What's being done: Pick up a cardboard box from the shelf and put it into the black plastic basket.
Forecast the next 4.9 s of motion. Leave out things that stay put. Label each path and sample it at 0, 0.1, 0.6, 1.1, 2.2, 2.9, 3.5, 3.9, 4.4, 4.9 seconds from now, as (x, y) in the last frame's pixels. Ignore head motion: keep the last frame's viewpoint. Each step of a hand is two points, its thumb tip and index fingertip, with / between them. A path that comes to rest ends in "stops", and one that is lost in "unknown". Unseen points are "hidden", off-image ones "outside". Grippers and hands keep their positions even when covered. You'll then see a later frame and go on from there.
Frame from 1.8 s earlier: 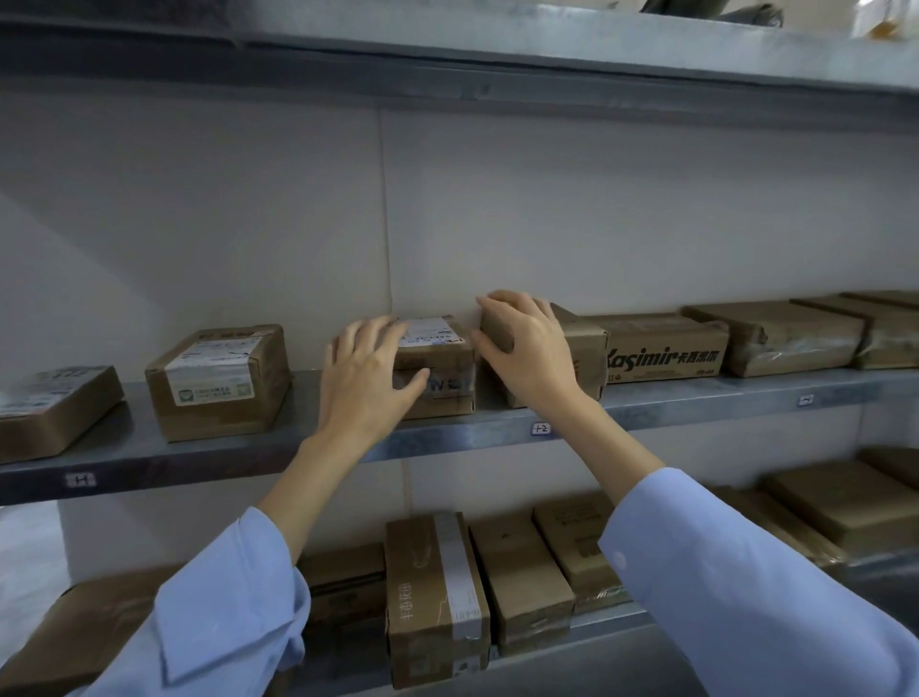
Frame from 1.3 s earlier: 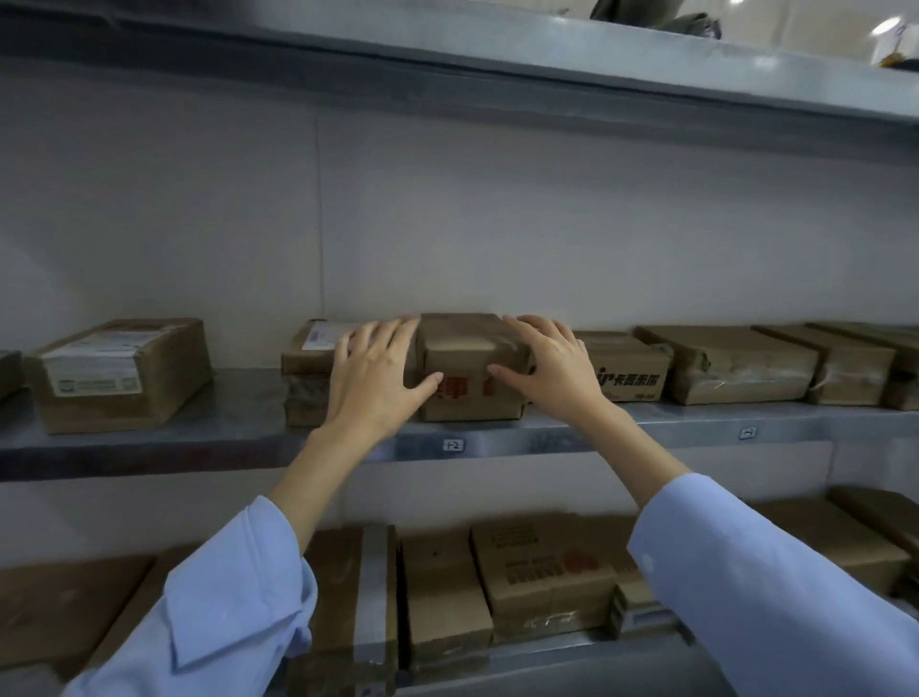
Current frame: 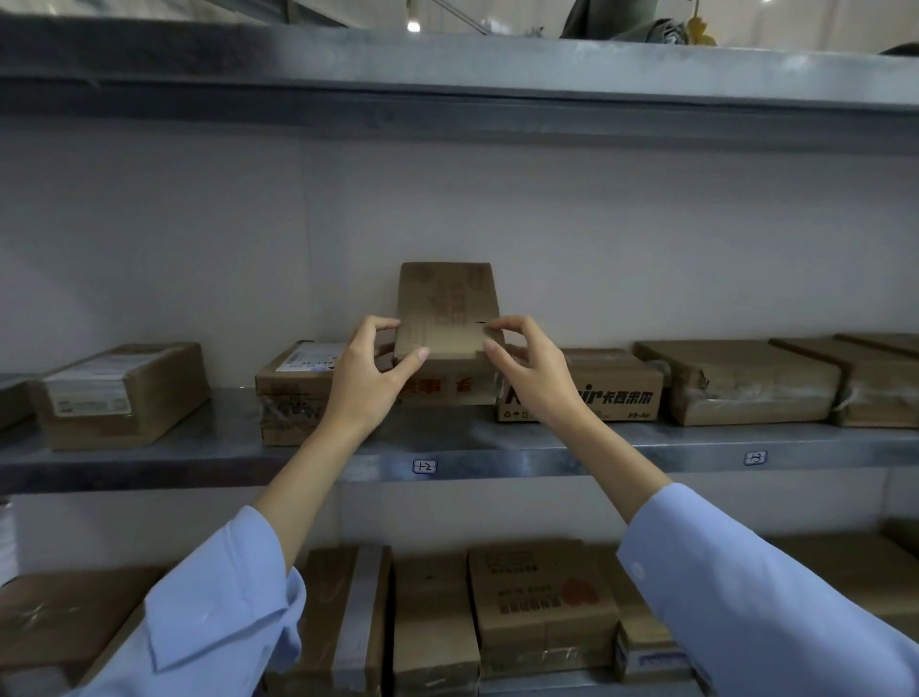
cardboard box with red lettering and blue note: (448, 331) (449, 324) (458, 312) (467, 300) (468, 339) (454, 332) (454, 318) (477, 327) (503, 362) (508, 395)
left hand: (428, 349)/(404, 325) (427, 351)/(402, 323) (431, 375)/(385, 287) (447, 374)/(406, 306) (419, 373)/(403, 309) (395, 362)/(367, 306) (402, 355)/(370, 308) (425, 377)/(389, 313) (406, 413)/(403, 351) (434, 454)/(404, 351)
right hand: (484, 341)/(489, 325) (488, 345)/(493, 322) (483, 365)/(523, 283) (477, 361)/(520, 299) (501, 381)/(518, 316) (521, 367)/(548, 320) (542, 338)/(532, 320) (509, 379)/(545, 320) (546, 399)/(567, 345) (545, 446)/(573, 366)

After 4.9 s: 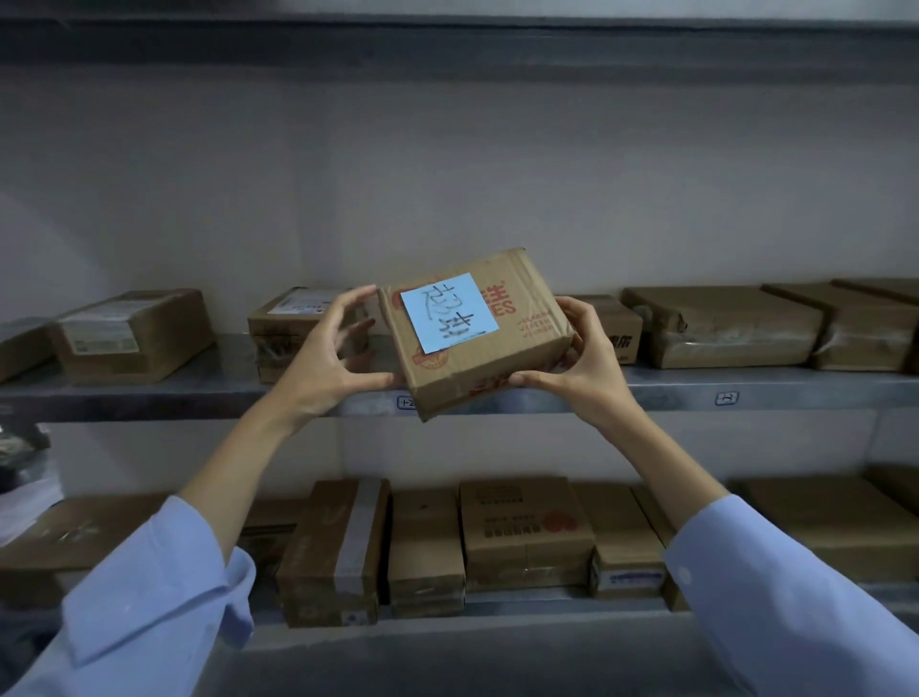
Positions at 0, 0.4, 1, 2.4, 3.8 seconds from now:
cardboard box with red lettering and blue note: (474, 331) (398, 399) outside hidden hidden
left hand: (406, 385)/(382, 292) (349, 447)/(338, 362) outside/(391, 582) unknown
right hand: (512, 381)/(546, 307) (481, 427)/(523, 346) (596, 686)/(638, 598) unknown

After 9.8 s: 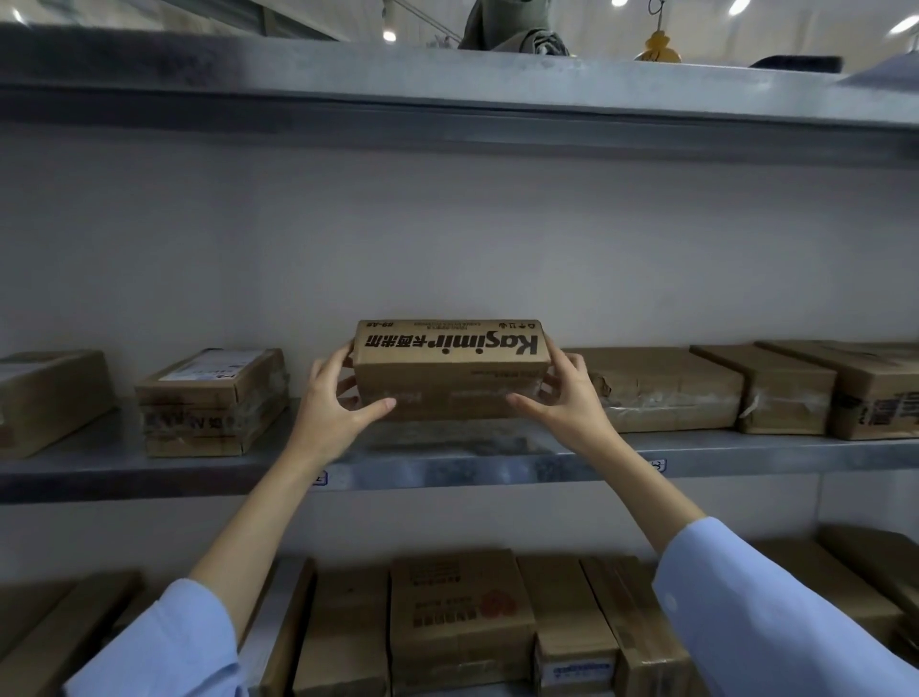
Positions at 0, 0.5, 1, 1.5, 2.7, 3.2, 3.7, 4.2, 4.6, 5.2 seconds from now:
Kasimir cardboard box: (451, 368) (450, 373) (450, 370) (454, 401) (433, 402) stops
taped cardboard box with shipping label and blue note: (661, 388) (661, 388) (661, 388) (661, 388) (661, 388) (661, 388) (628, 388) (634, 366) (640, 347) (635, 330)
left hand: (393, 400)/(359, 342) (394, 403)/(361, 353) (393, 407)/(369, 356) (397, 418)/(380, 377) (588, 391)/(563, 344) (615, 402)/(588, 364) (588, 395)/(557, 358) (592, 384)/(565, 343) (592, 361)/(575, 331) (591, 365)/(556, 301)
right hand: (507, 396)/(539, 328) (506, 400)/(540, 359) (508, 399)/(534, 346) (511, 405)/(529, 371) (695, 399)/(705, 357) (689, 391)/(686, 366) (679, 394)/(689, 353) (694, 374)/(700, 344) (710, 364)/(710, 338) (697, 372)/(724, 302)

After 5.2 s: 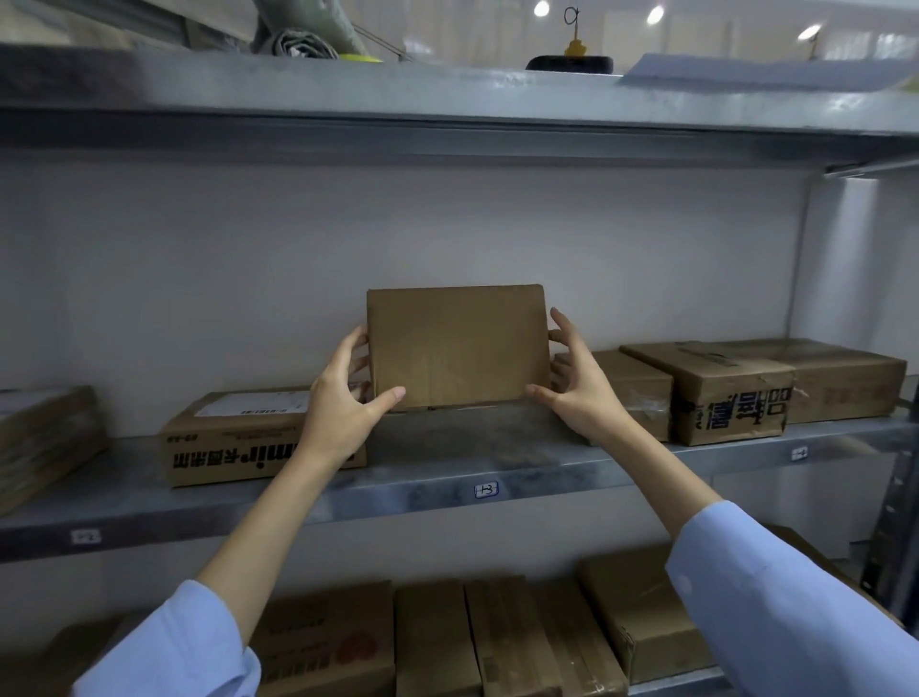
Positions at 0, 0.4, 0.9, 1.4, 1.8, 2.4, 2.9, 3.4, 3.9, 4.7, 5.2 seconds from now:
taped cardboard box with shipping label and blue note: (458, 346) (465, 354) (469, 347) (469, 355) (469, 348) (479, 352) (477, 369) (460, 352) (457, 337) (467, 351) (469, 382)
left hand: (403, 387)/(365, 320) (410, 388)/(376, 331) (418, 384)/(377, 326) (416, 385)/(385, 347) (418, 398)/(378, 343) (410, 399)/(395, 336) (395, 408)/(373, 318) (391, 416)/(368, 355) (412, 416)/(389, 354) (437, 429)/(408, 356) (408, 402)/(376, 318)
right hand: (526, 387)/(551, 312) (526, 379)/(548, 323) (524, 379)/(557, 319) (527, 377)/(554, 339) (522, 392)/(558, 327) (529, 388)/(562, 328) (541, 400)/(559, 332) (531, 362)/(569, 308) (517, 362)/(526, 323) (485, 426)/(518, 340) (530, 448)/(526, 356)

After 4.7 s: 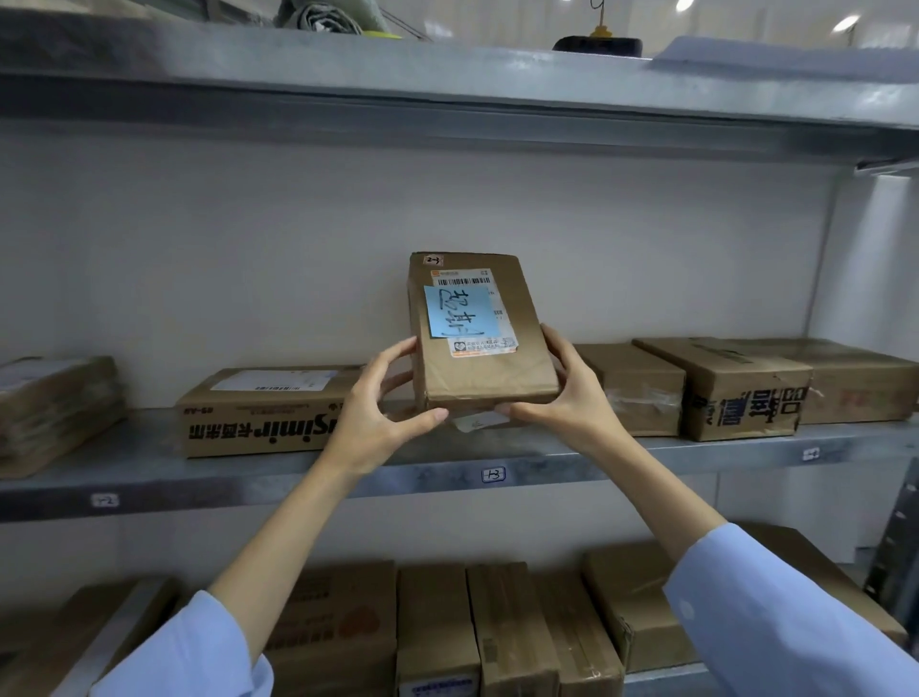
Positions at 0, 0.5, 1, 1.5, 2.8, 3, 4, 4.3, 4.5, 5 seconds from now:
taped cardboard box with shipping label and blue note: (481, 336) (482, 367) (463, 355) (460, 339) (523, 605) outside hidden hidden hidden hidden
left hand: (448, 412)/(422, 339) (421, 384)/(391, 300) (395, 377)/(363, 321) (391, 394)/(358, 330) outside/(379, 554) outside unknown
right hand: (495, 411)/(532, 327) (540, 434)/(539, 344) (557, 388)/(577, 333) (577, 345)/(566, 326) (684, 664)/(683, 584) outside unknown

